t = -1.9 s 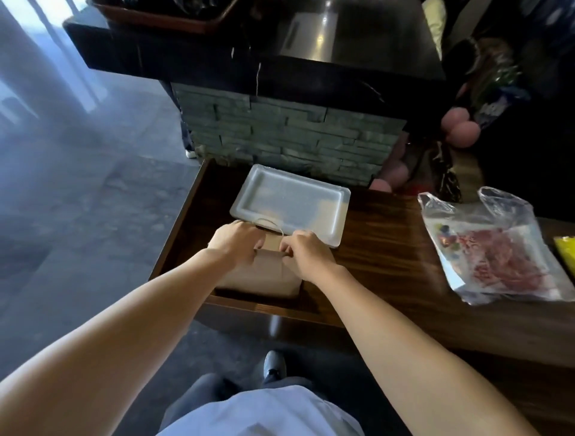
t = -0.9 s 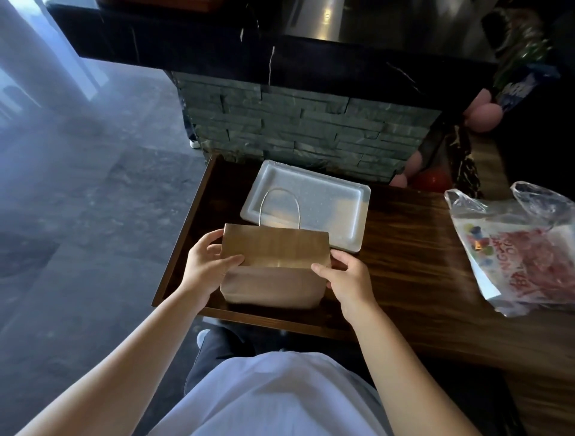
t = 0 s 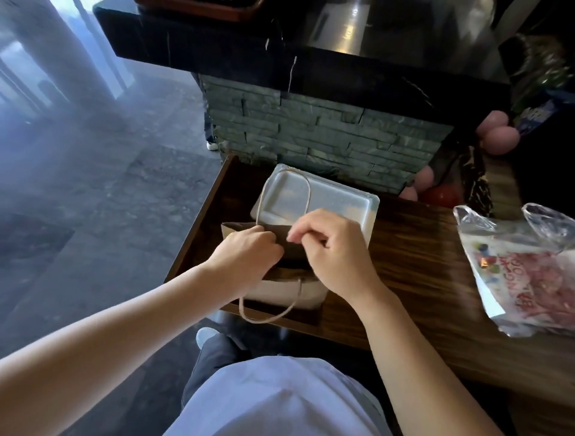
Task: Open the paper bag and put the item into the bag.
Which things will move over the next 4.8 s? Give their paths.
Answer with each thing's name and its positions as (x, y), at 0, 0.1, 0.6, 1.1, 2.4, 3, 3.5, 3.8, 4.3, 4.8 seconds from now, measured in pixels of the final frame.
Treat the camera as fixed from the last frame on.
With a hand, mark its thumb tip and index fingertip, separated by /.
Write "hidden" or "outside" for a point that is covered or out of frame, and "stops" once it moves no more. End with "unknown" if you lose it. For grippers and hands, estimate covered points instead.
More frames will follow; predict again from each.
brown paper bag: (277, 267) (278, 270) (283, 262) (282, 266) (289, 279) (295, 277) (292, 271) (289, 269) (291, 265) (299, 270)
small red box: hidden hidden (288, 272) hidden (296, 284) (289, 284) (280, 288) (278, 286) (286, 268) (293, 278)
left hand: (270, 256)/(280, 252) (268, 263)/(274, 257) (292, 286)/(283, 301) (304, 283)/(303, 292) (280, 293)/(283, 281) (293, 278)/(284, 280) (271, 261)/(278, 266) (269, 263)/(266, 255) (272, 276)/(280, 254) (277, 262)/(289, 262)
right hand: (306, 229)/(291, 239) (291, 240)/(274, 248) (299, 259)/(285, 248) (291, 267)/(291, 266) (291, 252)/(294, 255) (293, 266)/(299, 265) (290, 275)/(295, 273) (293, 268)/(293, 263) (288, 234)/(280, 254) (291, 246)/(293, 263)

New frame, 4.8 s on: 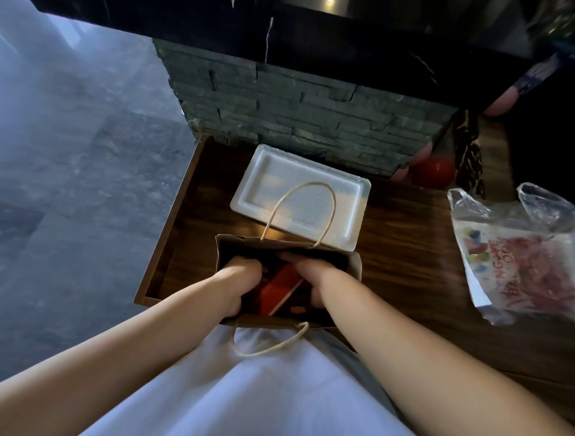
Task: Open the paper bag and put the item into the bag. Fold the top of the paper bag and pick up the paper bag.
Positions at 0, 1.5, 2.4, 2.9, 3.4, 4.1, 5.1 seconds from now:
brown paper bag: (284, 281) (283, 274) (275, 280) (271, 283) (271, 290) (274, 286) (272, 273)
small red box: (277, 289) (289, 290) hidden hidden hidden hidden (293, 287)
left hand: (259, 274)/(272, 275) (271, 246)/(283, 262) unknown
right hand: (274, 255)/(277, 270) (301, 262)/(303, 271) unknown

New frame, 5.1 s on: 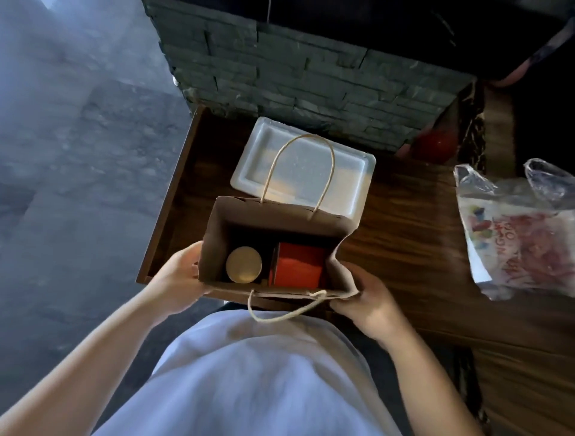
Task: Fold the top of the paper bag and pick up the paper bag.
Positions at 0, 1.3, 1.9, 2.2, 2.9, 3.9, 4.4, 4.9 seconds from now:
brown paper bag: (277, 252) (279, 266) (272, 266) (278, 261) (270, 262) (281, 262) (289, 272) outside
left hand: (225, 285)/(229, 256) (236, 242)/(236, 247) (251, 268)/(257, 262) (208, 259)/(218, 258) (239, 263)/(243, 255) (239, 260)/(243, 258) (240, 274)/(240, 276) outside
right hand: (331, 303)/(327, 266) (327, 252)/(329, 261) (287, 269)/(280, 263) (320, 273)/(316, 260) (285, 272)/(281, 264) (309, 263)/(310, 259) (332, 264)/(325, 256) outside

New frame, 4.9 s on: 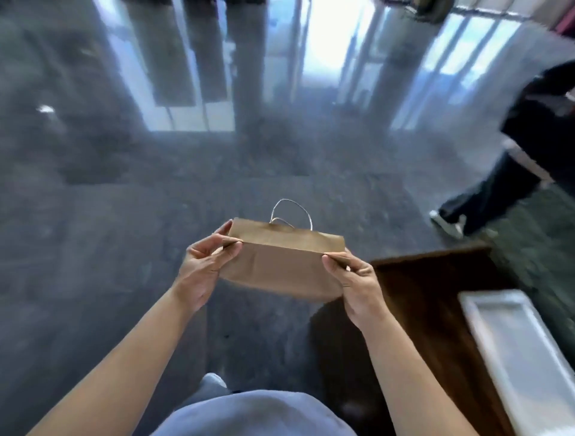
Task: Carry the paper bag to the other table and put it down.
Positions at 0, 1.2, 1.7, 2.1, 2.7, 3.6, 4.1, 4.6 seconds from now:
brown paper bag: (283, 260) outside outside outside outside outside outside outside
left hand: (239, 248)/(241, 243) outside outside outside outside outside outside outside
right hand: (322, 264)/(320, 262) outside outside outside outside outside outside outside

